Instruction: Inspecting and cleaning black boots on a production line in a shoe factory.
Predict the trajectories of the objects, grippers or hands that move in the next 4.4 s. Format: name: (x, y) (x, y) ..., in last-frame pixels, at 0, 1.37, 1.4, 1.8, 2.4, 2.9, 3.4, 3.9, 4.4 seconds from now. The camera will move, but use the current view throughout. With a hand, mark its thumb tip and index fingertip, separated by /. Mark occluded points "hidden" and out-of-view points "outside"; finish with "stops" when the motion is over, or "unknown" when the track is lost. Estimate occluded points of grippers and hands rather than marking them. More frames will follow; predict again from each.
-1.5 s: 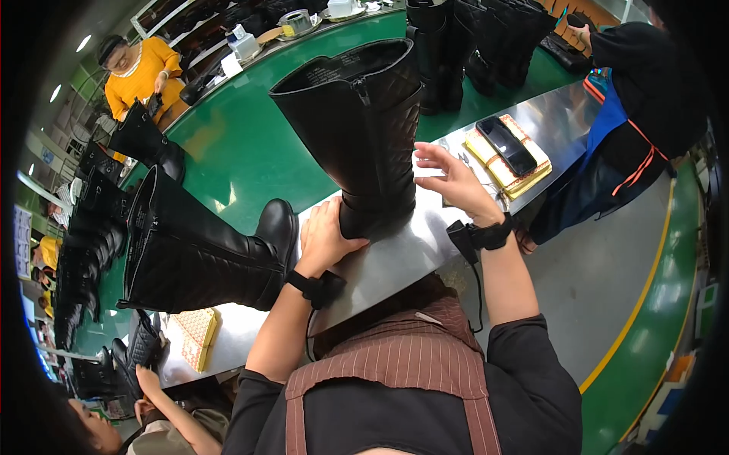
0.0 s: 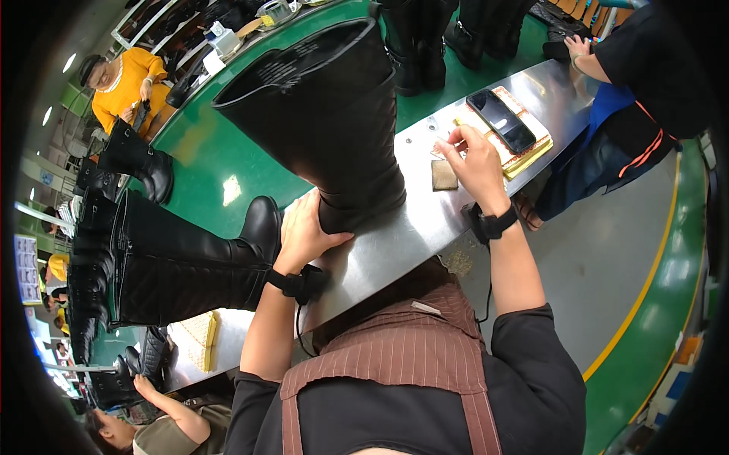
tall black quilted boot: (342, 136) (344, 138) (343, 139) (353, 145) (354, 147) (372, 139) (387, 129) (371, 142) (353, 179)
tall black quilted boot: (188, 262) (188, 262) (188, 262) (188, 262) (188, 262) (188, 262) (188, 262) (202, 254) (206, 270)
small thread snips: hidden (471, 145) (477, 142) (437, 193) (406, 196) (460, 125) hidden hidden hidden
left hand: (347, 235)/(324, 189) (392, 219)/(397, 204) (392, 220)/(397, 206) (402, 225)/(400, 220) (403, 226)/(398, 222) (337, 241)/(334, 240) (321, 278)/(303, 261) (275, 284)/(260, 262) (254, 267)/(264, 246)
right hand: (438, 149)/(450, 145) (474, 156)/(483, 142) (476, 154)/(484, 142) (438, 201)/(442, 188) (409, 202)/(418, 188) (463, 143)/(466, 124) (406, 219)/(402, 191) (364, 223)/(361, 195) (362, 216)/(334, 219)

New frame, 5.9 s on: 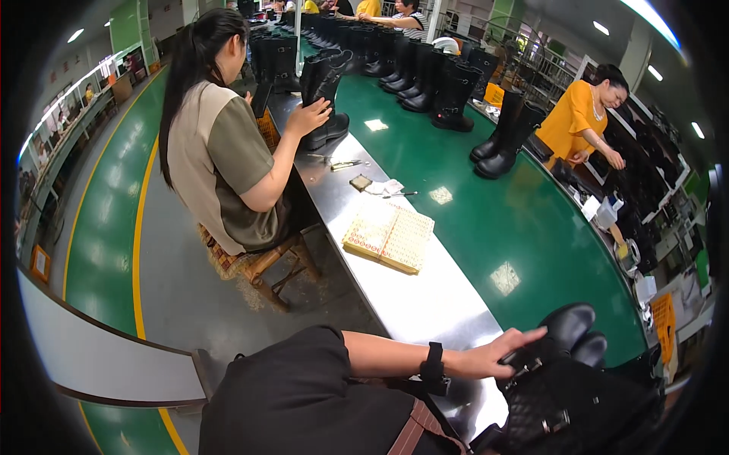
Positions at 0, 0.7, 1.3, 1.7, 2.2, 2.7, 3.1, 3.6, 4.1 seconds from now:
tall black quilted boot: (598, 381) (566, 374) (608, 369) (590, 314) (582, 307) (583, 308) (583, 312) (590, 310) (597, 318)
tall black quilted boot: (564, 392) (532, 392) (561, 334) (561, 272) (561, 270) (559, 275) (558, 275) (560, 269) (568, 271)
left hand: (508, 374)/(541, 326) (515, 310)/(525, 321) (512, 301)/(528, 319) (509, 292)/(520, 302) (509, 291)/(519, 301) (510, 289)/(519, 298) (508, 289)/(516, 296) (507, 293)/(514, 292) (515, 294)/(515, 287)
right hand: (491, 377)/(502, 364) (508, 389)/(511, 379) (552, 367)/(545, 348) (557, 371)/(552, 352) (553, 367)/(546, 351) (557, 367)/(551, 354) (559, 368)/(553, 354) (555, 369)/(552, 355) (561, 373)/(557, 358)

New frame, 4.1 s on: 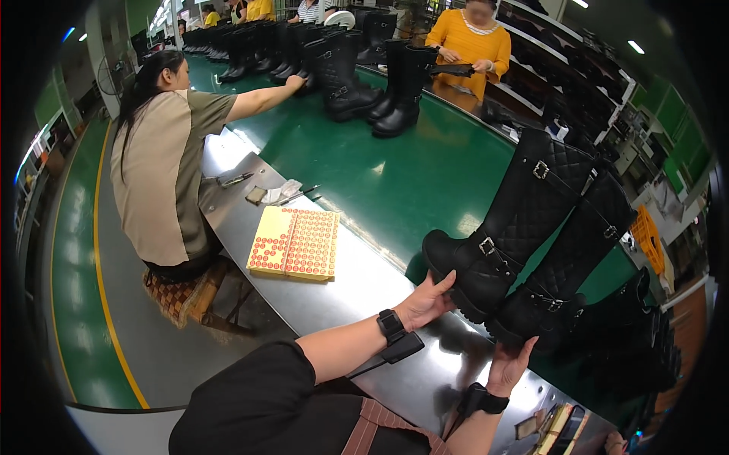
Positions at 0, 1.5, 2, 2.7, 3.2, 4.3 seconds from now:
tall black quilted boot: (566, 267) (556, 266) (565, 352) (536, 355) (522, 358) (505, 351)
tall black quilted boot: (513, 227) (509, 232) (541, 318) (567, 387) (540, 385) (526, 372)
left hand: (452, 271)/(455, 259) (448, 268)/(464, 270) (468, 293)/(492, 306) (461, 402)/(486, 339) (439, 429)/(470, 369) (441, 408)/(455, 340)
right hand: (537, 340)/(530, 322) (532, 340)/(522, 322) (511, 374)/(526, 351) (506, 392)/(531, 378) (452, 430)/(503, 415) (448, 419)/(511, 413)

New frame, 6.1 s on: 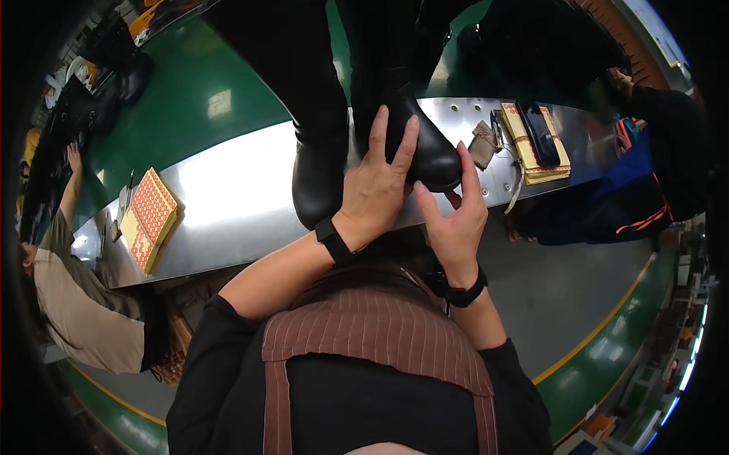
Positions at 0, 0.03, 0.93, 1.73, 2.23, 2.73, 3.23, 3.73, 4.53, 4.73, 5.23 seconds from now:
tall black quilted boot: (308, 102) (308, 102) (308, 102) (308, 102) (302, 71) (283, 73) (215, 12) outside (204, 0) stops
tall black quilted boot: (393, 97) (398, 97) (396, 93) (314, 92) (266, 97) (234, 78) outside outside outside stops
left hand: (401, 178)/(417, 119) (402, 178)/(418, 119) (399, 175)/(410, 116) (401, 194)/(416, 145) (394, 159)/(350, 106) (345, 118)/(332, 111) (248, 18)/(240, 20) (264, 24)/(251, 10) (306, 111)/(308, 89) (293, 178)/(295, 148) (311, 133)/(321, 138)
right hand: (421, 186)/(460, 145) (421, 187)/(460, 147) (432, 191)/(452, 146) (423, 184)/(442, 144) (373, 204)/(410, 165) (390, 203)/(397, 174) (399, 195)/(401, 187) (398, 213)/(405, 196) (389, 187)/(401, 179) (391, 185)/(401, 176) (418, 175)/(416, 166)

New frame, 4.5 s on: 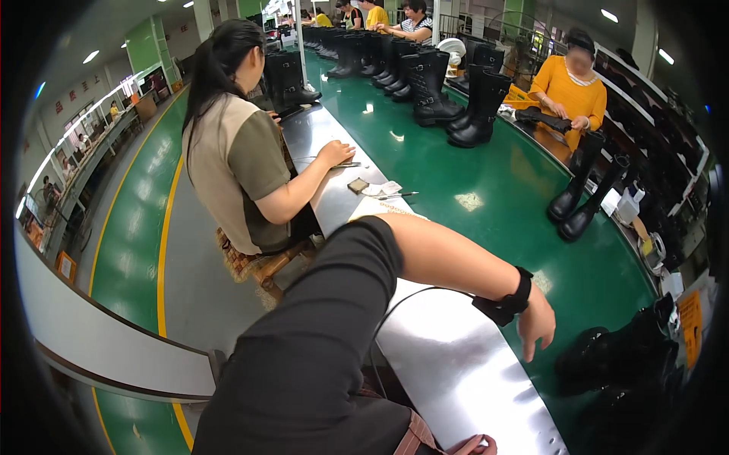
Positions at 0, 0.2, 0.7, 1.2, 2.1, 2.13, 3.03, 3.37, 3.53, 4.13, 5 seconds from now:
left hand: (525, 360)/(538, 343) (476, 383)/(494, 366) (508, 372)/(505, 375) (499, 326)/(507, 335) (506, 314)/(513, 326) (506, 313)/(512, 325) (434, 282)/(435, 283) (448, 309)/(448, 307) (476, 312)/(479, 306) (491, 284)/(489, 285) (482, 269)/(483, 269)
right hand: (479, 435)/(487, 438) (482, 436)/(489, 437) (498, 453)/(503, 447) (508, 383)/(501, 377) (529, 383)/(524, 374) (528, 383)/(524, 373) (518, 380)/(513, 372) (518, 381)/(514, 374) (520, 382)/(514, 374) (524, 382)/(519, 375) (530, 383)/(532, 377)

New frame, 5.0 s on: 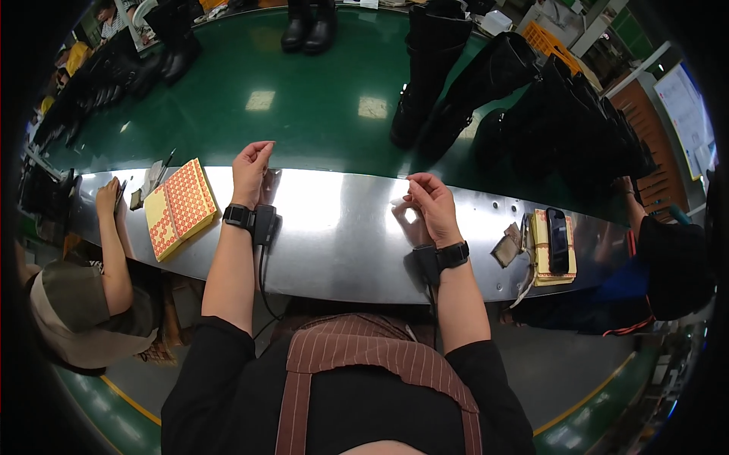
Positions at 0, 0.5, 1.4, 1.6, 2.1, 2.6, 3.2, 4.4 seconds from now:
tall black buckled boot: (518, 119) (518, 119) (518, 119) (518, 119) (518, 119) (518, 119) (518, 119) (372, 145)
tall black buckled boot: (547, 134) (547, 134) (547, 134) (547, 134) (547, 134) (547, 134) (549, 128) (501, 198)
left hand: (270, 145)/(273, 144) (272, 147)/(275, 146) (281, 148)/(284, 149) (282, 148)/(284, 149) (281, 148)/(283, 150) (321, 175)/(323, 176) (320, 186)/(325, 185) (366, 181)/(365, 154)
right hand: (410, 184)/(407, 178) (418, 182)/(416, 181) (421, 182)/(418, 182) (420, 182)/(418, 181) (417, 183)/(416, 183) (501, 192)/(503, 179) (541, 96)/(568, 73) (526, 222)/(564, 166)

